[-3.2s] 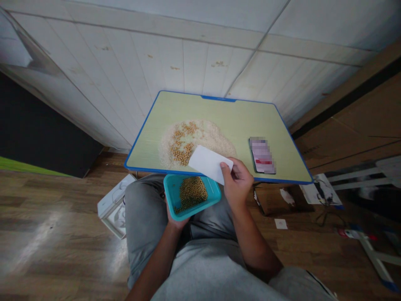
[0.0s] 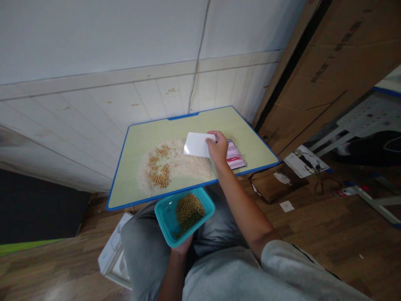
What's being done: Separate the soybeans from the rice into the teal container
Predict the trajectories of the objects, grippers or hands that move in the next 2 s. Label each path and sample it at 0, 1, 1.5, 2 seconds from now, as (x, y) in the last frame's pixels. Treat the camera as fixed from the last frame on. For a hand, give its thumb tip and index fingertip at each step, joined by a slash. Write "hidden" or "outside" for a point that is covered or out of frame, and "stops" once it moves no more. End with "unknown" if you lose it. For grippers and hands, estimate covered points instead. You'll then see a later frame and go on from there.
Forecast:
white plastic scraper card: (199, 145) (167, 138) (172, 139) (167, 136)
right hand: (207, 140)/(207, 134) (174, 131)/(169, 126) (177, 134)/(174, 130) (174, 133)/(171, 130)

